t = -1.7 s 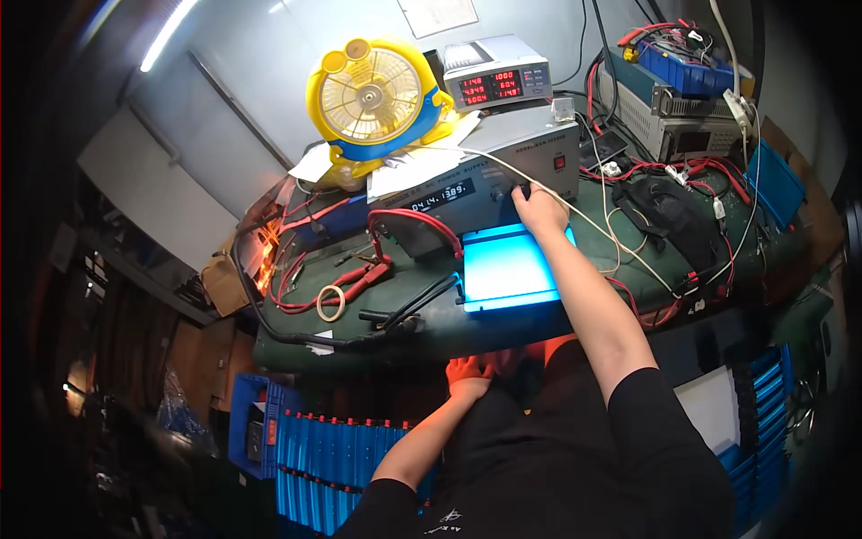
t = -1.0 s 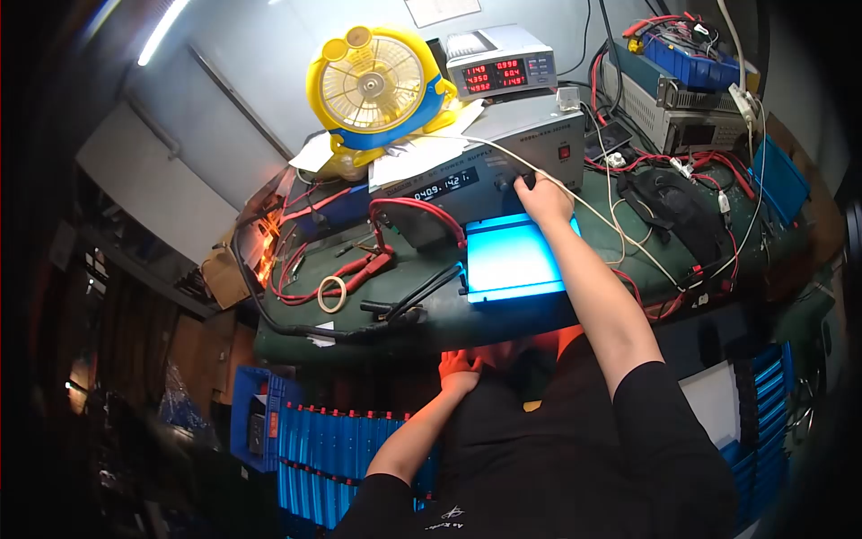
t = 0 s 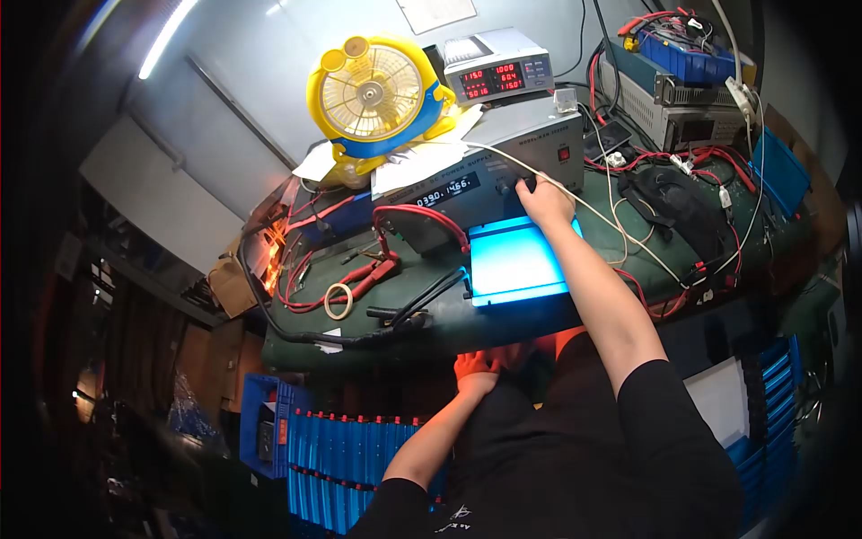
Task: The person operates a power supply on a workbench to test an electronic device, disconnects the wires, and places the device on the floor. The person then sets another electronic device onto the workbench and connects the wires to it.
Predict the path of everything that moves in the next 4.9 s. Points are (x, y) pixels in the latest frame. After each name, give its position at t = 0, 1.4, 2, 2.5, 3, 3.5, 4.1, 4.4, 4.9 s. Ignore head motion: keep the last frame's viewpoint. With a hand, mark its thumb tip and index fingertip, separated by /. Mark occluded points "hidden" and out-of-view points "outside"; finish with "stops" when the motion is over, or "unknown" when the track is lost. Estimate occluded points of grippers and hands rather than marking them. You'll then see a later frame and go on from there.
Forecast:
left hand: (497, 361)/(482, 345) (502, 355)/(486, 346) (437, 459)/(416, 394) (404, 452)/(350, 376) (316, 509)/(227, 442) (467, 391)/(470, 389) (493, 381)/(481, 371) (500, 373)/(488, 354) (495, 372)/(482, 356)

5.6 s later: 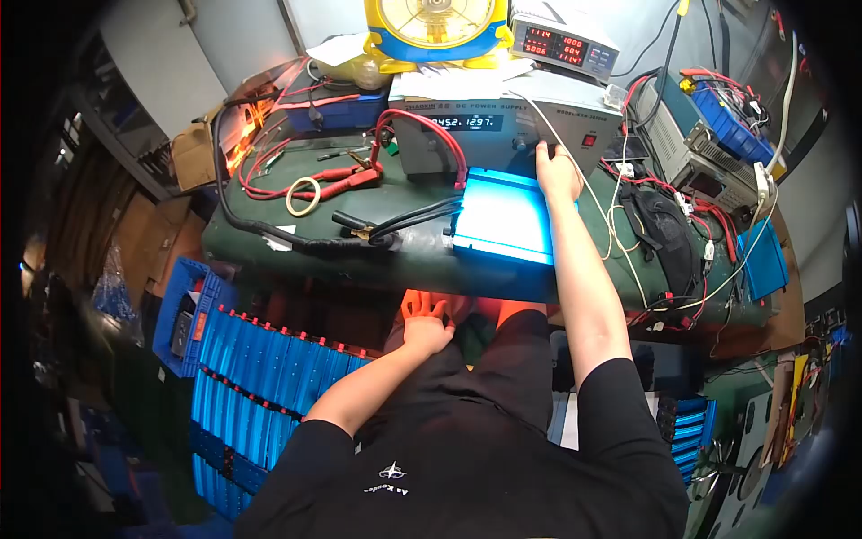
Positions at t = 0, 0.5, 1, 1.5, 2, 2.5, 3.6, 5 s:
left hand: (449, 323)/(442, 301) (446, 321)/(437, 299) (439, 322)/(432, 303) (440, 323)/(434, 302) (442, 323)/(436, 304) (447, 325)/(441, 303) (443, 326)/(425, 327) (445, 327)/(428, 325)
right hand: (541, 143)/(556, 147) (541, 143)/(555, 147) (542, 143)/(558, 162) (624, 275)/(623, 268) (690, 319)/(698, 335) (694, 311)/(697, 314) (548, 354)/(549, 345) (563, 191)/(582, 197)

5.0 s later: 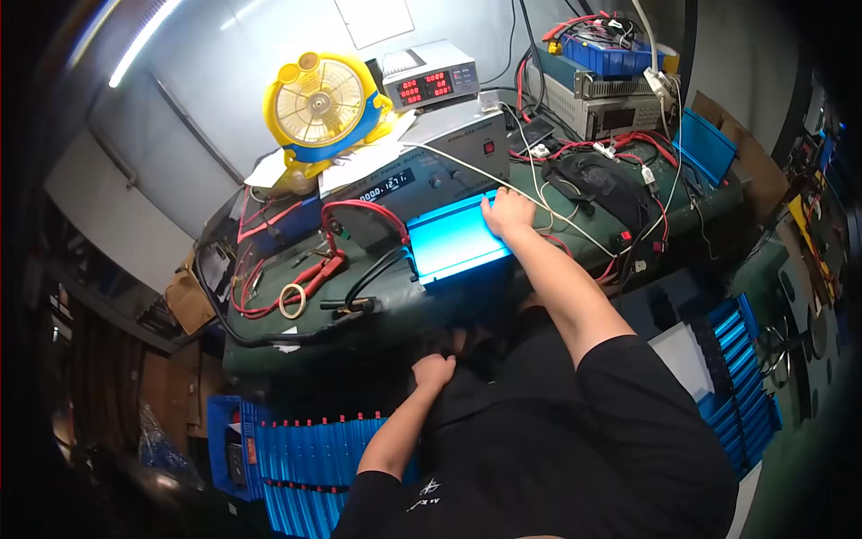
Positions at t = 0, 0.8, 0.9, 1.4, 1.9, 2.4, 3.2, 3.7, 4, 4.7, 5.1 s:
left hand: (452, 357)/(439, 363) (453, 357)/(439, 365) (445, 358)/(432, 368) (448, 356)/(434, 365) (453, 353)/(440, 363) (453, 355)/(439, 365) (450, 355)/(436, 365) (448, 355)/(434, 365) (451, 354)/(438, 364) (444, 353)/(432, 341) (444, 353)/(433, 343)
right hand: (485, 199)/(505, 196) (483, 197)/(503, 194) (482, 198)/(503, 195) (482, 197)/(503, 194) (482, 197)/(503, 194) (483, 196)/(504, 190) (483, 197)/(503, 194) (483, 199)/(503, 199) (478, 197)/(491, 183) (467, 206)/(470, 197) (468, 206)/(470, 196)

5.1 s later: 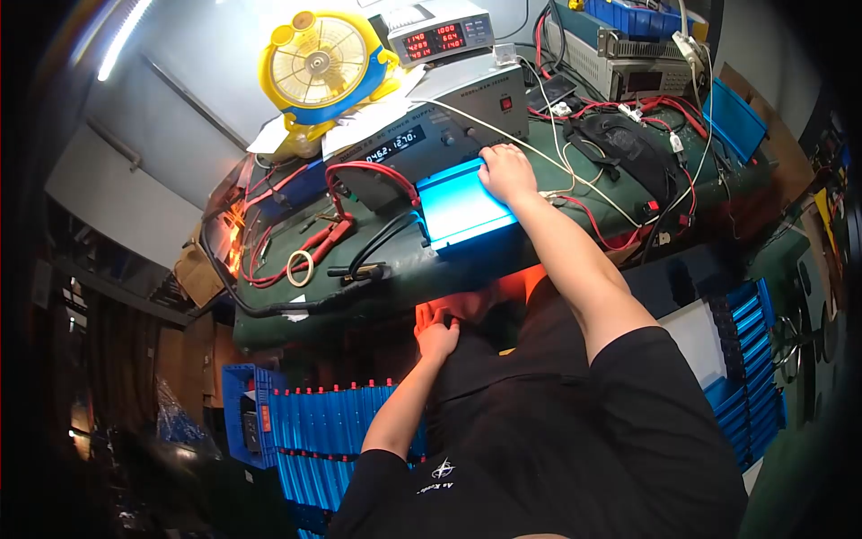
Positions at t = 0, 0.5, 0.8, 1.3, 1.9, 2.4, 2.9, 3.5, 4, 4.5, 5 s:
beige cable with connector: (555, 193) (555, 193) (555, 193) (557, 191) (560, 189) (561, 187) (557, 168) (508, 192) stops
white plug with red wire: (554, 201) (554, 201) (554, 201) (554, 201) (554, 201) (554, 201) (554, 201) (553, 178) (555, 191) (556, 204) (556, 204)
black power cable: (385, 232) (385, 232) (385, 232) (385, 232) (385, 232) (385, 232) (385, 232) (385, 232) (385, 232) (394, 239) (398, 213)
red power cable: (377, 167) (377, 167) (377, 167) (377, 167) (377, 167) (377, 167) (377, 167) (377, 167) (377, 167) (377, 167) (354, 157)
left hand: (458, 320)/(446, 309) (463, 319)/(452, 306) (459, 322)/(446, 309) (455, 322)/(443, 309) (534, 172)/(538, 164) (540, 152)/(524, 161) (534, 155)/(523, 159) (530, 158)/(522, 162) (410, 247)/(411, 250) (413, 224)/(419, 233) (410, 190)/(428, 197)
right hand: (484, 165)/(486, 155) (484, 164)/(487, 156) (485, 165)/(488, 158) (498, 150)/(494, 142) (572, 186)/(575, 185) (569, 183)/(572, 185) (570, 163)/(575, 170) (575, 166)/(578, 172) (506, 191)/(502, 188) (404, 200)/(400, 202) (407, 194)/(404, 190)

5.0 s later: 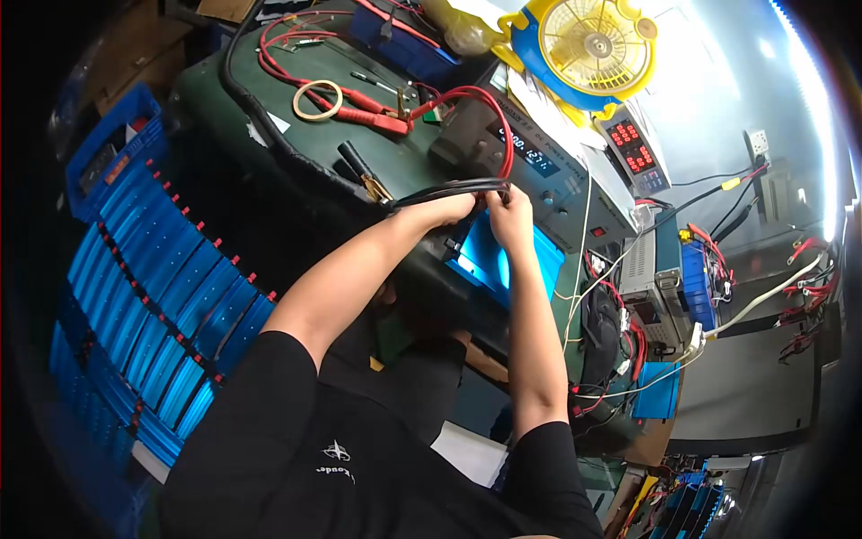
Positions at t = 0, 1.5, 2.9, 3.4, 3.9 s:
blue power inverter: (509, 260) (591, 236) (337, 366) (103, 397) (141, 523)
black power cable: (455, 187) (411, 277) stops
left hand: (484, 186)/(482, 205) (325, 245)/(328, 227) (318, 385)/(306, 370) (91, 417)/(78, 379) (128, 517)/(121, 501)
right hand: (489, 192)/(487, 183) (626, 271)/(633, 260) (412, 343)/(403, 353) (416, 315)/(407, 311) (410, 319)/(402, 321)

